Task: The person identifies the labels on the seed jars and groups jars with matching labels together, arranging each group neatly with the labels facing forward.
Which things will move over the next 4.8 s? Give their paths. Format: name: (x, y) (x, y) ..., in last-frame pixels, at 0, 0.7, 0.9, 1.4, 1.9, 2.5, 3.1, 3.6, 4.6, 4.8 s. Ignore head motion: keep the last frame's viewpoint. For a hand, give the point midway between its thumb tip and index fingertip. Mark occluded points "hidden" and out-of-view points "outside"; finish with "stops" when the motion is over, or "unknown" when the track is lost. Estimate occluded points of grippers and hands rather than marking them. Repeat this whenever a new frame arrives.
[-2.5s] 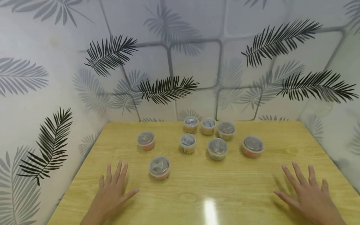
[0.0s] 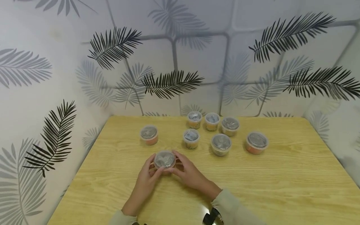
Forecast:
seed jar with red label: (165, 161) (172, 161) (173, 162) (175, 166) (176, 164) (177, 167) (175, 163) stops
left hand: (163, 157) (167, 156) (167, 156) (171, 158) (168, 157) (173, 160) (168, 156) (170, 157) stops
right hand: (173, 155) (179, 154) (181, 154) (180, 157) (184, 155) (183, 159) (185, 156) stops

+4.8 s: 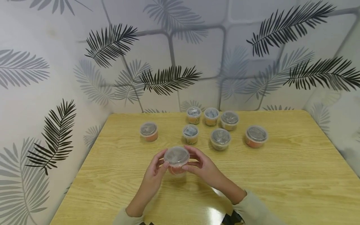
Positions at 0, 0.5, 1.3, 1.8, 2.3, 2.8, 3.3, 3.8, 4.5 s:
seed jar with red label: (177, 159) (177, 160) (176, 161) (171, 161) (146, 152) (133, 150) (125, 152) (121, 153) (120, 154)
left hand: (170, 153) (174, 156) (174, 157) (170, 156) (147, 149) (133, 146) (126, 148) (123, 149) (121, 146)
right hand: (185, 153) (184, 154) (182, 155) (188, 151) (227, 136) (257, 132) (253, 130) (253, 130) (253, 136)

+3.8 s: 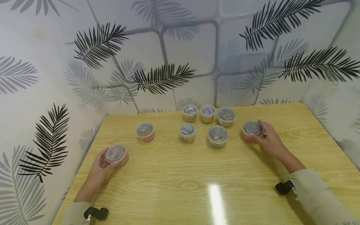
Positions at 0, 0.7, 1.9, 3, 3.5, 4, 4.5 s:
seed jar with red label: (253, 131) (254, 138) (192, 158) (186, 160) (187, 156) (188, 161) (188, 157)
left hand: (119, 151) (117, 148) (189, 154) (184, 151) (182, 149) (186, 152) (180, 149)
right hand: (250, 126) (250, 132) (194, 149) (194, 148) (198, 146) (194, 151) (200, 147)

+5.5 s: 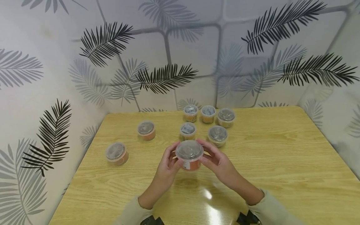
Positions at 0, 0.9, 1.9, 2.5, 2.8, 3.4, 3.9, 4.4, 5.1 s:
seed jar with red label: (190, 154) (191, 155) (187, 157) (172, 158) (165, 159) (147, 156) (138, 154) stops
left hand: (182, 147) (183, 148) (181, 152) (168, 153) (162, 154) (146, 152) (136, 151) stops
right hand: (199, 146) (198, 148) (194, 150) (179, 150) (172, 152) (156, 149) (147, 147) (144, 146) (143, 147)

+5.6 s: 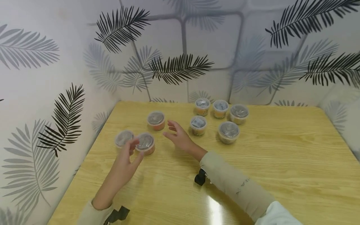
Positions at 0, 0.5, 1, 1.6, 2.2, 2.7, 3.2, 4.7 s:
seed jar with red label: (156, 121) (156, 121) (157, 119) (160, 122) (172, 129) (194, 156) (201, 157) (197, 158)
left hand: (145, 142) (158, 115) (157, 114) (162, 116) (170, 123) (189, 144) (195, 148) (193, 147)
right hand: (168, 125) (169, 119) (164, 118) (167, 119) (180, 122) (200, 142) (204, 144) (204, 145)

